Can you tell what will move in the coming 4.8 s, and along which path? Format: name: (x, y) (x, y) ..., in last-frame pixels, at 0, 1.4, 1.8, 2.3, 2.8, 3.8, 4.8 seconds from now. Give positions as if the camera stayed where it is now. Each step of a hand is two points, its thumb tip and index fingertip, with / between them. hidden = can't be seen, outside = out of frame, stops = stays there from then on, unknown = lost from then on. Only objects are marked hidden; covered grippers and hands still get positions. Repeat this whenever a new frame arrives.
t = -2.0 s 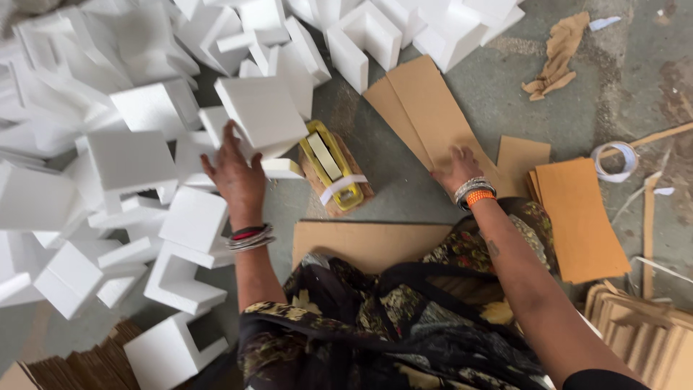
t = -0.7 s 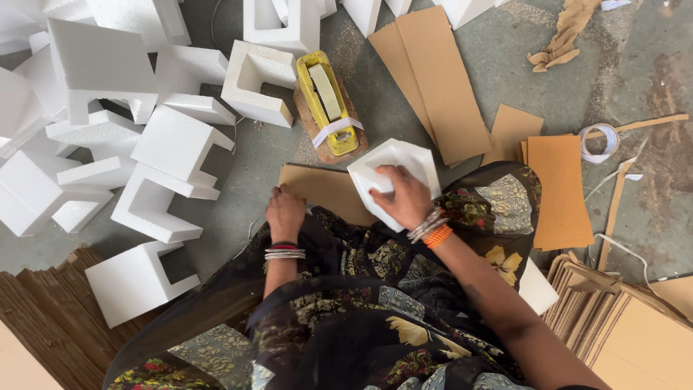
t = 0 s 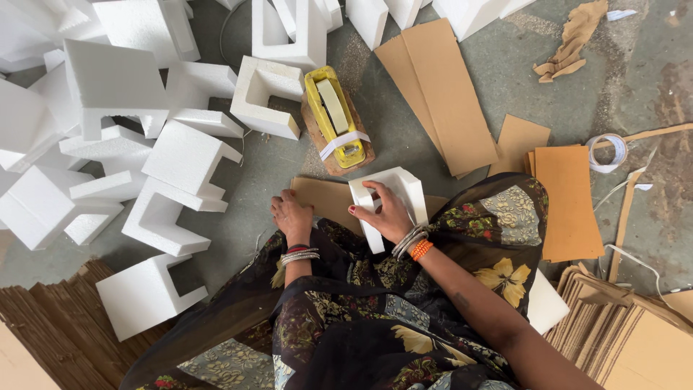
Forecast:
white U-shaped foam block: (389, 204) (389, 205) (383, 208) (358, 204) (309, 219) (363, 207) (373, 212)
orange and brown cardboard strip: (338, 202) (342, 204) (329, 202) (312, 199) (371, 191) (354, 171) (363, 186)
left hand: (309, 207)/(291, 192) (334, 212)/(318, 189) (354, 207)/(345, 198) (341, 213)/(317, 195) (290, 233)/(271, 212) (360, 240)/(315, 211) (360, 213)/(339, 192)
right hand: (352, 211)/(366, 183) (354, 199)/(370, 176) (358, 196)/(367, 178) (391, 191)/(389, 171) (395, 191)/(412, 161) (383, 242)/(397, 190) (388, 215)/(397, 168)

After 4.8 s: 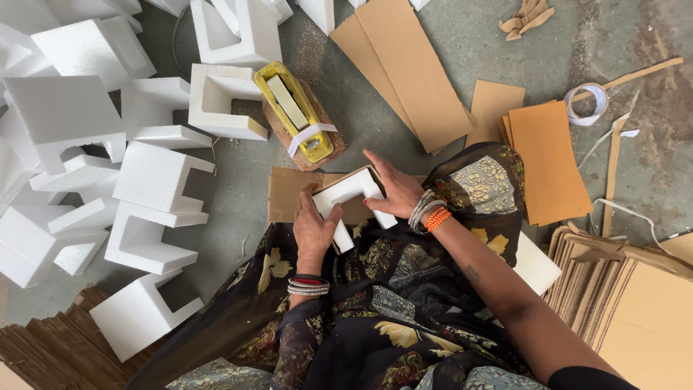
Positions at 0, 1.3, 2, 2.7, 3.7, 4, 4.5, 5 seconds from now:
white U-shaped foam block: (352, 204) (352, 209) (362, 194) (359, 189) (331, 192) (331, 192) (334, 192) (338, 196)
orange and brown cardboard strip: (342, 178) (342, 182) (327, 177) (334, 167) hidden hidden (350, 237) (364, 219)
left hand: (339, 207)/(315, 189) (342, 210)/(325, 196) (345, 206)/(328, 180) (356, 176)/(346, 160) (318, 184)/(305, 166) (318, 181)/(306, 164) (320, 178)/(310, 164) (321, 185)/(307, 164)
right hand: (367, 204)/(370, 155) (363, 207)/(371, 166) (371, 194)/(378, 163) (379, 216)/(376, 193) (364, 215)/(350, 198) (355, 219)/(349, 198) (377, 302)/(364, 299) (419, 129)/(420, 106)

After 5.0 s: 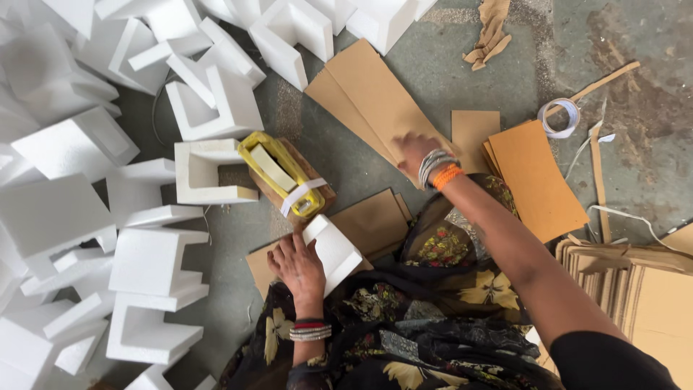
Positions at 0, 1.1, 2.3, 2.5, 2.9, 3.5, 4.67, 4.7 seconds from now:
white U-shaped foam block: (330, 251) (329, 247) (325, 252) (312, 238) (315, 244) stops
orange cardboard strip: (537, 180) (541, 174) (383, 270) (329, 299) (339, 293) (336, 284) (320, 269) (319, 270)
long tan cardboard sheet: (386, 109) (373, 123) stops
right hand: (398, 171)/(395, 148) (529, 178)/(513, 124) (439, 206)/(430, 201) (339, 249)/(330, 243) (355, 255)/(326, 254) (332, 249)/(316, 241) (345, 292)/(336, 275) (346, 289)/(336, 275)

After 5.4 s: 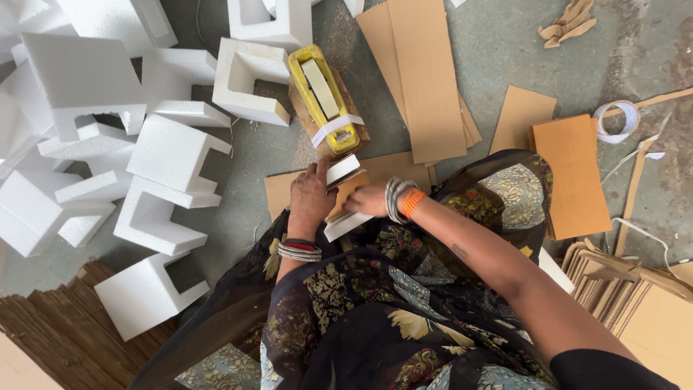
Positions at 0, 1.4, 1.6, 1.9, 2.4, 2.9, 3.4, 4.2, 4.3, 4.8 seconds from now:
white U-shaped foam block: (343, 196) (345, 196) (340, 200) (343, 204) (346, 207) (346, 202) (355, 208) (358, 196) stops
orange and brown cardboard strip: hidden hidden hidden hidden (332, 171) (338, 168) (344, 166) stops
orange cardboard strip: (346, 195) (345, 196) (343, 200) (345, 204) (350, 207) (349, 201) (362, 206) (361, 202) (358, 204) (357, 206)
left hand: (333, 193)/(325, 159) (333, 189)/(316, 154) (330, 193)/(300, 173) (325, 196)/(313, 182) (330, 195)/(317, 182) (333, 199)/(328, 187) (338, 190)/(330, 166) (341, 197)/(337, 192) (341, 198)/(339, 193) (336, 202)/(332, 195)
right hand: (347, 208)/(353, 207) (360, 186)/(364, 169) (359, 188)/(356, 169) (357, 197)/(357, 179) (359, 191)/(362, 161) (363, 187)/(370, 160) (374, 178)/(372, 153) (371, 174)/(365, 146) (367, 175)/(363, 148) (365, 174)/(365, 152)

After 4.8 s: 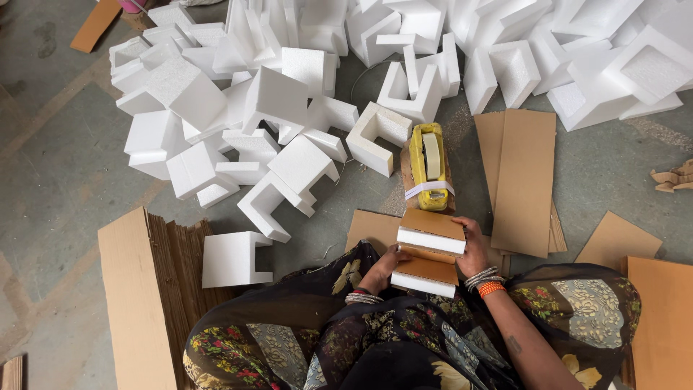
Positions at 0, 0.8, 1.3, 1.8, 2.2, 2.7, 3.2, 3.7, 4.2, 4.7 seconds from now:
orange cardboard strip: (427, 266) (431, 275) (427, 274) (427, 270) (431, 263) (435, 262) (435, 257) (434, 258) (437, 256) (441, 252)
left hand: (409, 255)/(407, 248) (413, 257)/(412, 251) (411, 260)/(400, 252) (412, 267)/(395, 267) (428, 246)/(415, 220) (423, 243)/(418, 226) (425, 240)/(423, 215) (429, 238)/(424, 218) (431, 238)/(427, 217) (433, 237)/(430, 217)
right hand: (447, 241)/(455, 221) (442, 243)/(451, 223) (448, 244)/(452, 223) (441, 253)/(447, 230) (435, 251)/(449, 228) (441, 248)/(454, 230) (434, 243)/(449, 224) (430, 243)/(449, 222) (441, 242)/(452, 223) (445, 197)/(447, 201)

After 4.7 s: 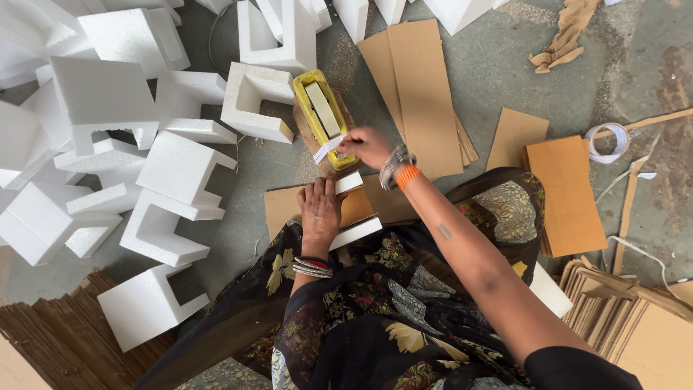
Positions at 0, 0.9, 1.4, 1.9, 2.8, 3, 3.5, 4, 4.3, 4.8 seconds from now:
white U-shaped foam block: (351, 208) (351, 207) (352, 209) (353, 219) (361, 228) (366, 223) (369, 209) (370, 201) stops
orange and brown cardboard strip: hidden hidden hidden hidden (349, 195) (364, 190) hidden hidden hidden hidden
orange cardboard strip: (356, 207) (358, 207) (356, 207) (359, 217) (370, 233) (373, 226) (370, 208) (365, 211) stops
left hand: (343, 196)/(332, 176) (341, 196)/(333, 177) (337, 197)/(335, 180) (343, 205)/(339, 184) (353, 217)/(359, 197) (358, 211)/(357, 189) (352, 199)/(344, 178) (348, 194)/(342, 175) stops
right hand: (340, 149)/(345, 151) (358, 191)/(369, 181) (358, 175)/(358, 147) (350, 172)/(353, 134) (373, 189)/(377, 166) (378, 213)/(375, 185) (347, 144)/(348, 140) (357, 202)/(357, 202) (360, 218)/(355, 216) (355, 192)/(357, 203)

